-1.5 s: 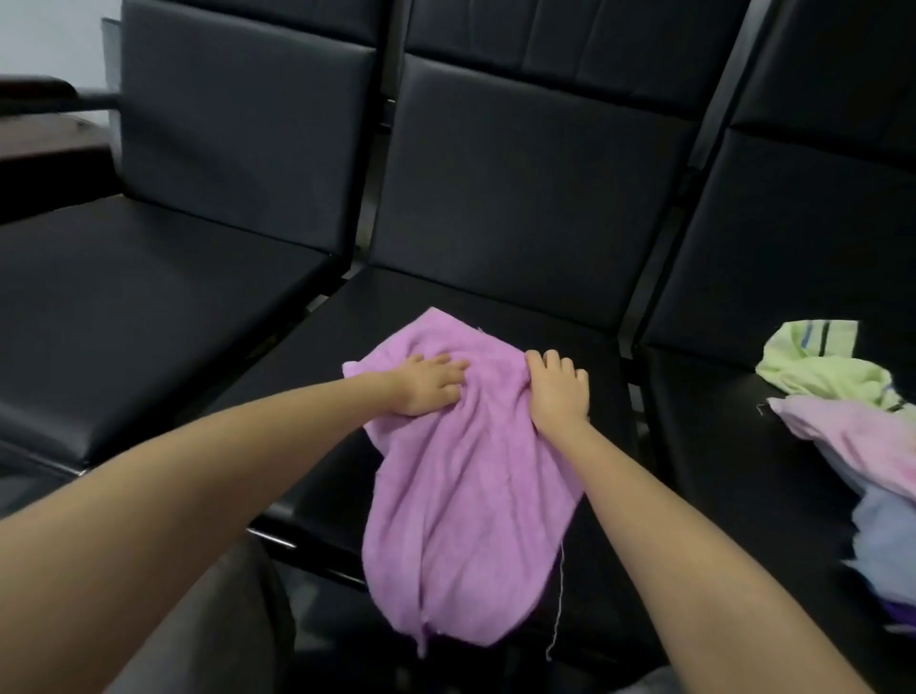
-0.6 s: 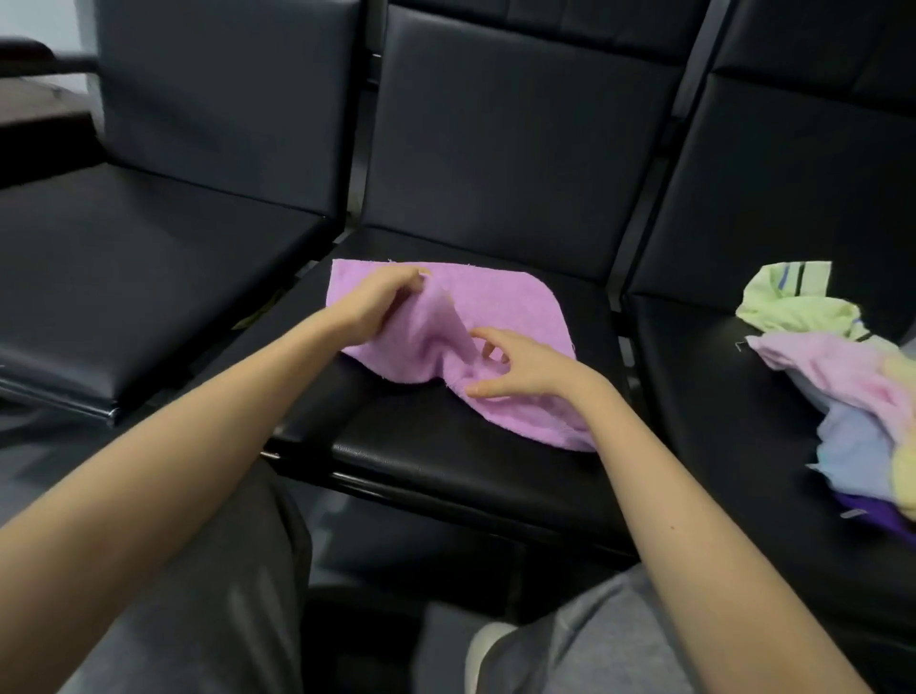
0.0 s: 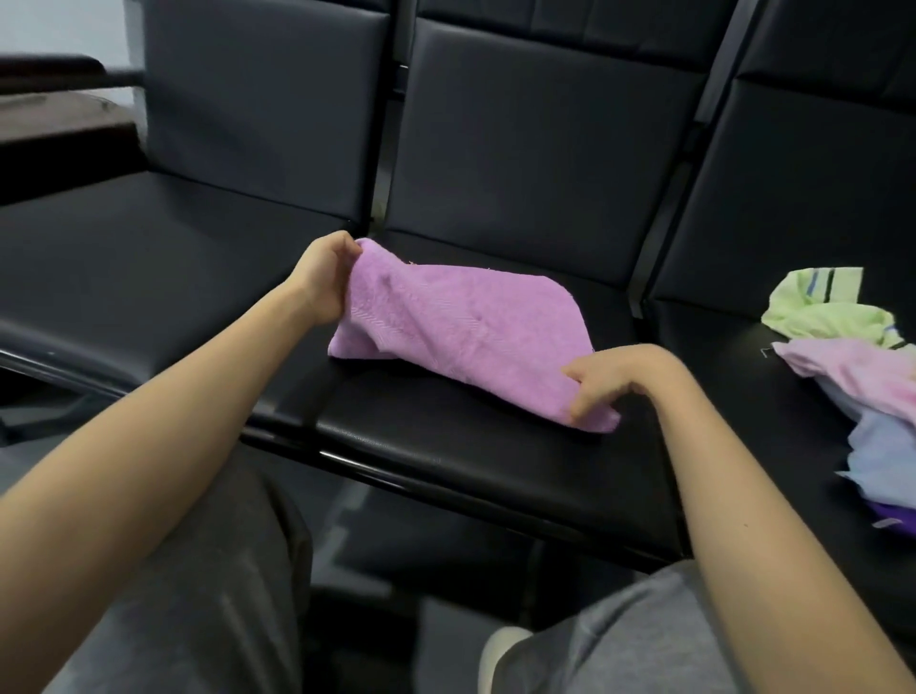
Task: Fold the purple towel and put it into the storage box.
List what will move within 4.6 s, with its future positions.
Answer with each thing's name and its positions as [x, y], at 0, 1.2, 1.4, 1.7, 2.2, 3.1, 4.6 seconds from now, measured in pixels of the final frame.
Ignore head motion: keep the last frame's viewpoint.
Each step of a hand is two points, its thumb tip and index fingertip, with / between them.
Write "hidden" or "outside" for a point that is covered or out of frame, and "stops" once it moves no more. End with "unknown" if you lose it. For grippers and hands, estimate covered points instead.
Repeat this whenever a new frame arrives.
light purple towel: [469, 332] [462, 357] [472, 360] [462, 346] [462, 363] [477, 351] [489, 348]
left hand: [365, 261]/[387, 261] [354, 294]/[342, 274] [455, 320]/[461, 302] [477, 340]/[485, 322] [507, 330]/[486, 343] [407, 368]/[457, 363] [445, 320]/[440, 319]
right hand: [564, 416]/[576, 398] [578, 330]/[595, 321] [556, 315]/[567, 291] [531, 322]/[527, 297] [514, 385]/[506, 346] [540, 374]/[496, 360] [542, 345]/[545, 335]

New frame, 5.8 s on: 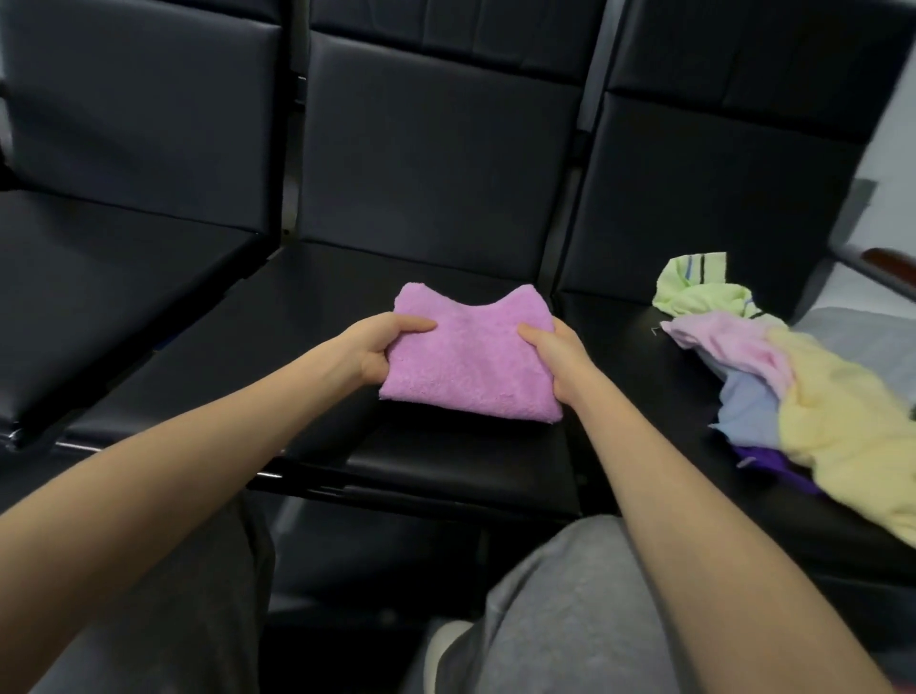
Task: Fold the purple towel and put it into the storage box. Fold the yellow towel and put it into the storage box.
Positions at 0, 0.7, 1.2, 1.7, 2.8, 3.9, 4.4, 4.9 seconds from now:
light purple towel: [471, 358] [800, 566] outside outside outside hidden hidden hidden
yellow towel with red and orange stripes: [847, 426] [847, 426] [847, 426] [847, 426] [903, 410] [611, 338] [547, 288] [433, 368]
left hand: [441, 334]/[438, 338] [805, 543]/[810, 521] outside/[656, 689] outside [768, 435]/[767, 414] [632, 244]/[641, 255] [482, 181]/[498, 200] [445, 266]/[452, 214]
right hand: [518, 327]/[524, 318] outside/[913, 543] outside [806, 677]/outside outside [641, 322]/[624, 286] [601, 255]/[592, 265] [495, 285]/[533, 294]

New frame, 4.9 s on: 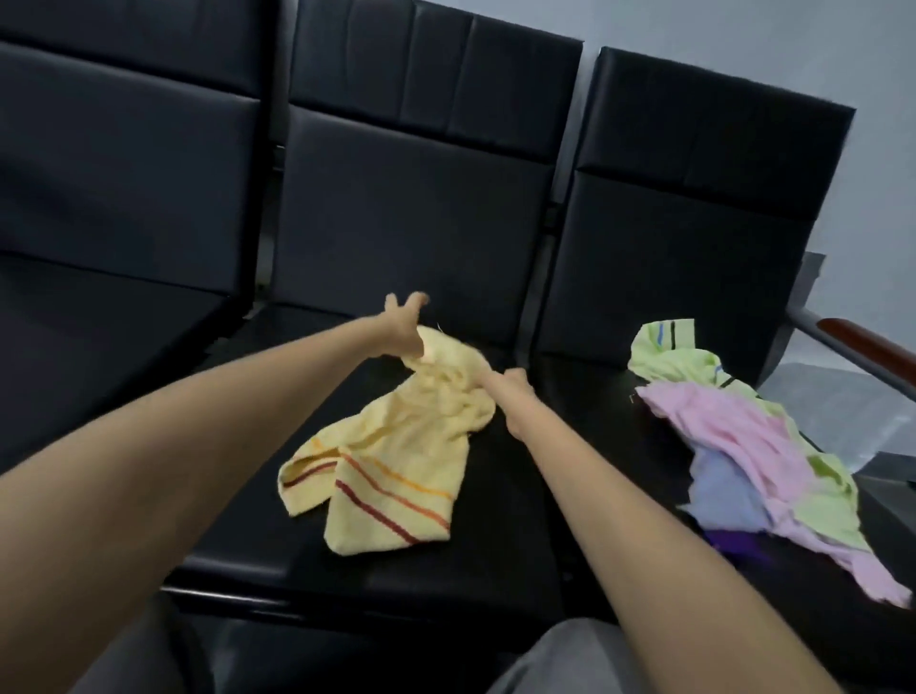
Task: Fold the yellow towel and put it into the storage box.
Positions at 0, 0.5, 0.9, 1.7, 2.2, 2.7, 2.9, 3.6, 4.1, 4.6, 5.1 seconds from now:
yellow towel with red and orange stripes: [404, 444] [410, 435] [411, 418] [405, 418] [397, 415] [403, 402] [407, 406] [389, 513] [451, 192] [402, 468] [379, 515]
left hand: [415, 347]/[422, 293] [361, 445]/[367, 419] [325, 426]/[331, 393] [366, 416]/[365, 405] [350, 410]/[356, 397] [352, 381]/[371, 371] [334, 397]/[340, 383] [272, 483]/[293, 479] [322, 45]/[349, 37] [246, 440]/[260, 435] [305, 399]/[305, 399]
right hand: [465, 367]/[504, 370] [364, 490]/[354, 450] [462, 421]/[454, 418] [472, 411]/[460, 398] [469, 388]/[475, 378] [504, 393]/[483, 379] [489, 389]/[494, 378] [519, 473]/[528, 479] [607, 127]/[599, 95] [566, 463]/[557, 456] [488, 437]/[492, 439]

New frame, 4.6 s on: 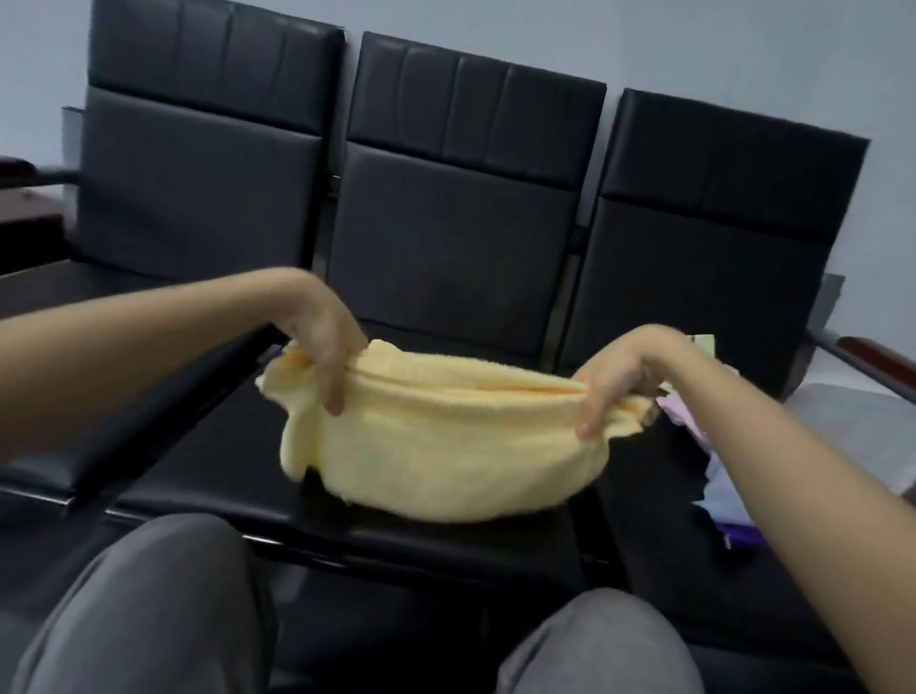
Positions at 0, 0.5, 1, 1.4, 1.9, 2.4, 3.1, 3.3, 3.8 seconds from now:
yellow towel with red and orange stripes: [451, 436] [423, 491] [438, 477] [423, 477] [428, 479] [428, 481] [427, 477] [427, 476] [428, 468]
left hand: [327, 409]/[336, 407] [362, 389]/[361, 389] [397, 363]/[403, 371] [386, 369]/[377, 370] [340, 355]/[334, 355] [350, 349]/[349, 351] [337, 354]/[331, 369] [336, 345]/[324, 355] [358, 362]/[344, 363]
right hand: [588, 443]/[580, 440] [519, 428]/[522, 432] [497, 369]/[507, 365] [484, 383]/[487, 379] [510, 382]/[500, 383] [499, 377]/[494, 378] [470, 407]/[493, 408] [467, 402]/[490, 403] [482, 370]/[491, 386]

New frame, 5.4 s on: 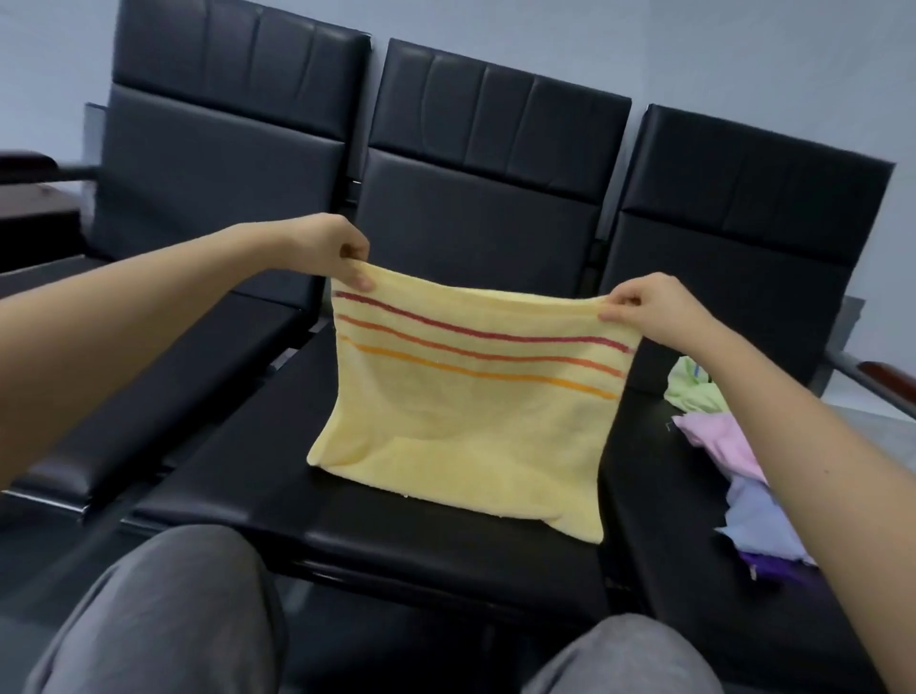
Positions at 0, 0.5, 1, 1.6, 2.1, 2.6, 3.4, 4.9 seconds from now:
yellow towel with red and orange stripes: [469, 401] [463, 426] [483, 328] [455, 425] [441, 433] [436, 429] [417, 424] [430, 423]
left hand: [374, 285]/[348, 281] [358, 332]/[352, 335] [402, 209]/[407, 210] [319, 373]/[322, 378] [333, 381]/[328, 377] [460, 431]/[469, 414] [371, 453]/[391, 408] [386, 407]/[373, 401]
right hand: [597, 306]/[597, 312] [601, 359]/[588, 362] [616, 257]/[604, 239] [611, 434]/[598, 430] [554, 402]/[551, 377] [508, 413]/[497, 398] [474, 480]/[468, 437] [481, 428]/[490, 419]

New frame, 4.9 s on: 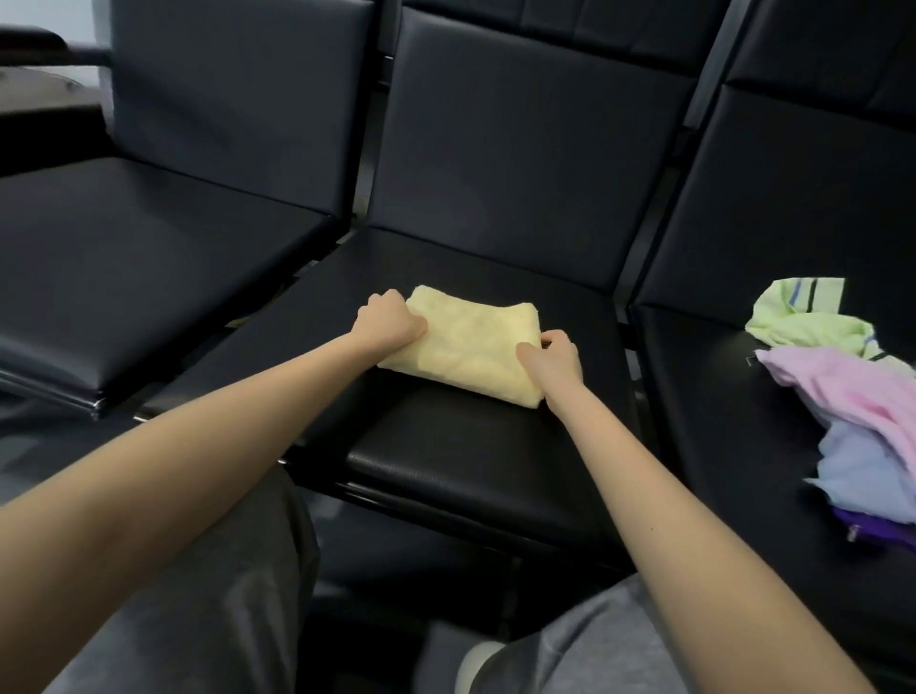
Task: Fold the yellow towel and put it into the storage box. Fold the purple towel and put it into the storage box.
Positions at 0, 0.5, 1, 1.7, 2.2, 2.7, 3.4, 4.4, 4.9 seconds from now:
yellow towel with red and orange stripes: [467, 343] [481, 358] [520, 361] [915, 625] outside outside stops
dark purple towel: [873, 528] [873, 528] [873, 528] [873, 528] [873, 528] [873, 528] [873, 528] [800, 572] [838, 515]
light blue towel: [863, 472] [863, 472] [863, 472] [863, 472] [863, 472] [863, 472] [863, 472] [831, 507] [870, 450]
left hand: [416, 319]/[402, 313] [458, 336]/[444, 335] [499, 340]/[495, 341] outside outside outside [904, 507]/[864, 465] [864, 468]/[857, 492] [851, 492]/[880, 490]
right hand: [525, 347]/[535, 339] [510, 340]/[526, 350] [573, 341]/[583, 335] outside outside outside outside [888, 431]/[870, 439] outside

